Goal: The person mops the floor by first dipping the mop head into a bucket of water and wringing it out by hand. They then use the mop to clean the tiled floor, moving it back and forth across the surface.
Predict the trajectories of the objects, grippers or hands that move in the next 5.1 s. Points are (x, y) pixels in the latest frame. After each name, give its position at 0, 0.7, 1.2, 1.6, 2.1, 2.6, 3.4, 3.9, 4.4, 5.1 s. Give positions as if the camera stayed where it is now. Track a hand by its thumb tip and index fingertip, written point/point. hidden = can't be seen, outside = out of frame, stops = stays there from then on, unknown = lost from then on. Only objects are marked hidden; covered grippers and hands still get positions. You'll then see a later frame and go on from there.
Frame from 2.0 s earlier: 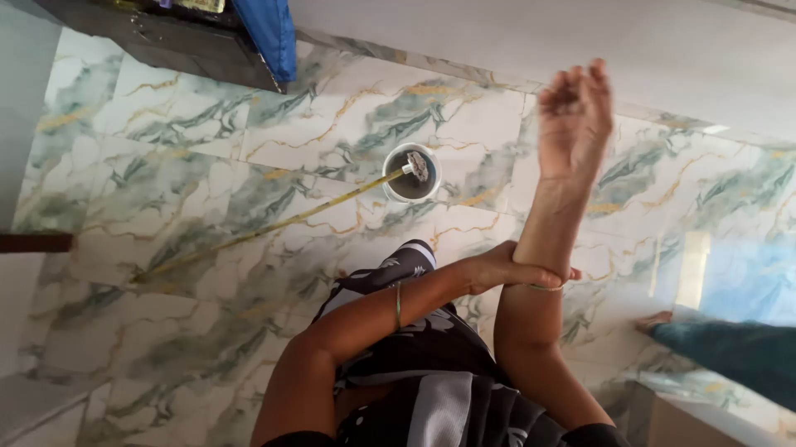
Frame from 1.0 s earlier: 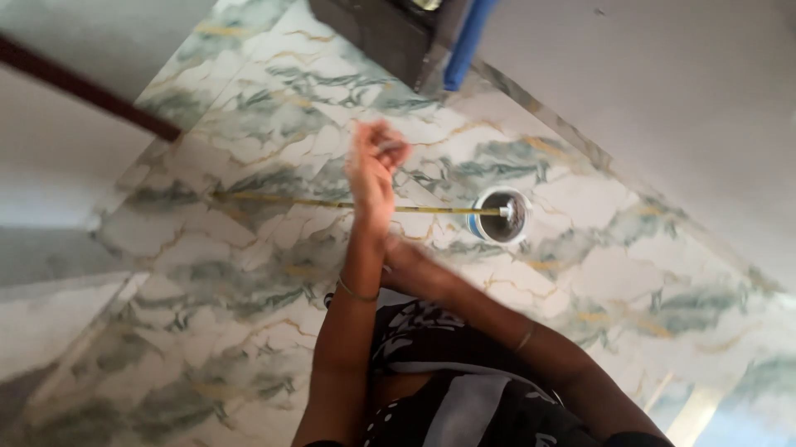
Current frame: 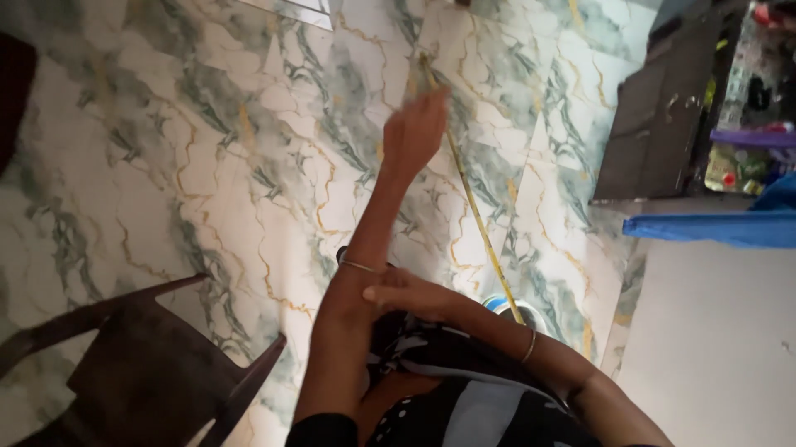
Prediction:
string mop with yellow handle: (474, 209) (474, 209) (474, 209) (472, 202) (466, 197) (521, 208) (634, 367) (676, 433) (692, 445) (615, 397)
left hand: (442, 106)/(442, 88) (484, 163)/(481, 146) (495, 174)/(487, 166) (470, 194)/(460, 188) (464, 193)/(446, 190) (545, 206)/(544, 212) (656, 382)/(662, 366) (662, 408)/(667, 398) outside/(707, 436) (600, 382)/(606, 380)
right hand: (370, 292)/(353, 285) (521, 214)/(513, 215) (524, 205)/(530, 207) (490, 222)/(508, 215) (482, 224)/(489, 230) (527, 245)/(540, 237) (613, 347)/(622, 353) outside outside (611, 384)/(613, 385)

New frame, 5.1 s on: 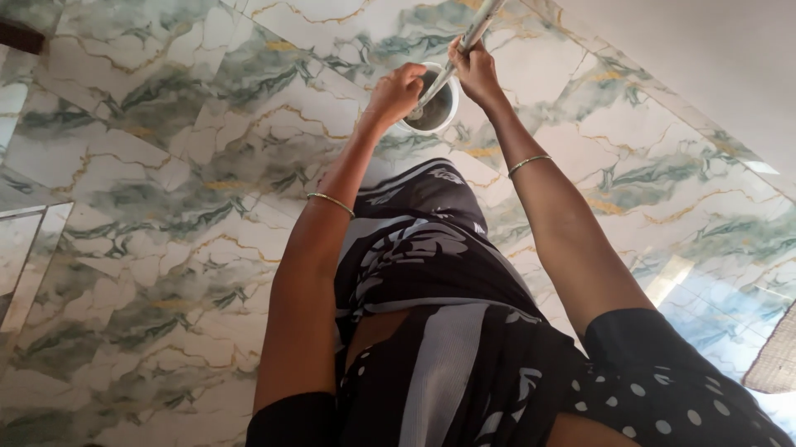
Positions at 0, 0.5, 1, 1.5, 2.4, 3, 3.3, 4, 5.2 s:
string mop with yellow handle: (458, 56) (465, 65) (458, 71) (457, 66) (344, 123) (344, 198) (350, 207) (364, 218) (391, 197)
left hand: (421, 77)/(427, 65) (453, 107)/(457, 104) (463, 125)/(464, 120) (456, 94)/(460, 83) (375, 120)/(373, 119) (367, 194)/(352, 203) (366, 212)/(356, 218) (396, 179)/(391, 185) (425, 101)/(451, 146)
right hand: (451, 50)/(457, 45) (450, 72)/(454, 64) (471, 17)/(474, 22) unknown

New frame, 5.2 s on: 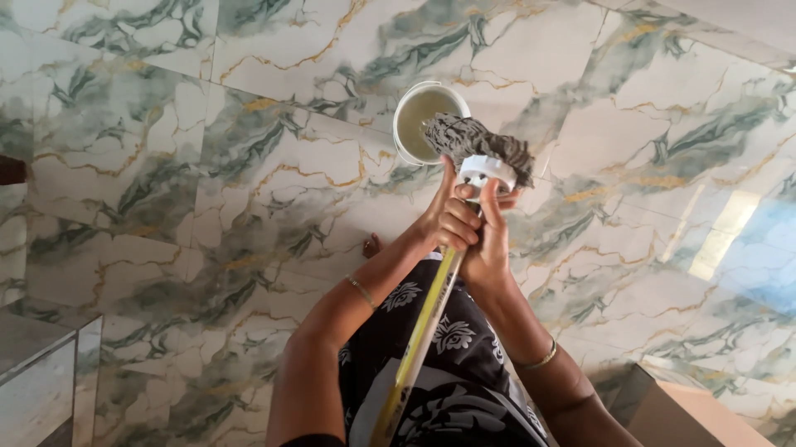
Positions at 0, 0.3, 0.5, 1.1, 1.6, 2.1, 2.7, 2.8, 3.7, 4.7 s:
string mop with yellow handle: (434, 304) (439, 307) (448, 315) (460, 305) (448, 313) (451, 312) (460, 309) (464, 307) (418, 285) (461, 328)
left hand: (443, 159)/(488, 206) (434, 122)/(508, 142) (455, 125)/(510, 126) (488, 132)/(496, 132) (463, 161)/(483, 163) (474, 193)/(456, 192) (481, 181)/(483, 193) (486, 175)/(496, 188) (428, 121)/(450, 105) (480, 184)/(487, 196)
right hand: (500, 184)/(468, 197) (505, 181)/(473, 193) (507, 188)/(477, 200) (530, 195)/(495, 183) (469, 141)/(461, 132) (458, 124)/(465, 113) (459, 129)/(477, 82) (467, 126)/(488, 78) (508, 102)/(499, 84) (477, 119)/(494, 84)

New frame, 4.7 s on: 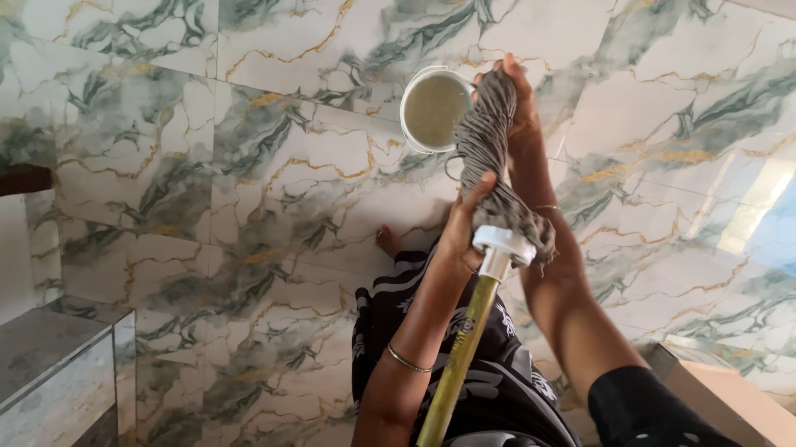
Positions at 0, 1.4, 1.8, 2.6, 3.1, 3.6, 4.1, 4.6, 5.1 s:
string mop with yellow handle: (473, 325) (477, 318) (437, 318) (359, 354) (285, 391) (216, 309) (176, 231) (177, 201) (75, 126)
left hand: (489, 181)/(497, 190) (497, 164)/(476, 162) (413, 127)/(405, 126) (319, 155)/(329, 161) (344, 183)/(338, 172) (252, 306)/(263, 292) (106, 320)/(111, 276) outside outside
right hand: (483, 112)/(501, 75) (452, 75)/(457, 76) (461, 112)/(441, 112) (308, 280)/(310, 269) (357, 212)/(348, 209) (340, 209)/(342, 201) (324, 202)/(334, 184) (328, 172)/(328, 152) (232, 129)/(226, 117)

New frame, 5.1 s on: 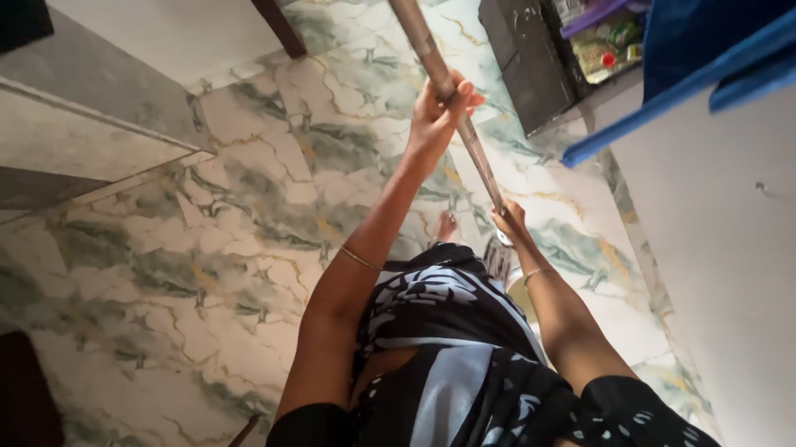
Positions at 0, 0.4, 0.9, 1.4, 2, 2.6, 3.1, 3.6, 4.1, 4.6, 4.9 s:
string mop with yellow handle: (479, 159) (446, 5) outside outside outside outside outside outside outside outside outside
left hand: (466, 87)/(462, 81) outside outside outside outside outside outside outside outside outside outside
right hand: (483, 209)/(488, 202) (446, 44)/(452, 32) (371, 11)/outside outside outside outside outside outside outside outside outside

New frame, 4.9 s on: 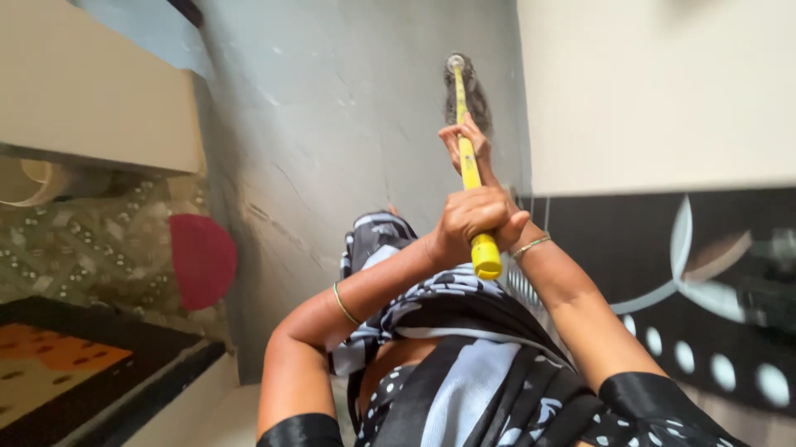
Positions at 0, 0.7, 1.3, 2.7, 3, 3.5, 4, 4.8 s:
string mop with yellow handle: (466, 147) outside outside outside outside outside outside outside
left hand: (526, 217)/(494, 227) (497, 35)/(479, 36) outside outside outside outside outside outside
right hand: (446, 131)/(448, 132) (443, 25)/(448, 13) outside outside outside outside outside outside

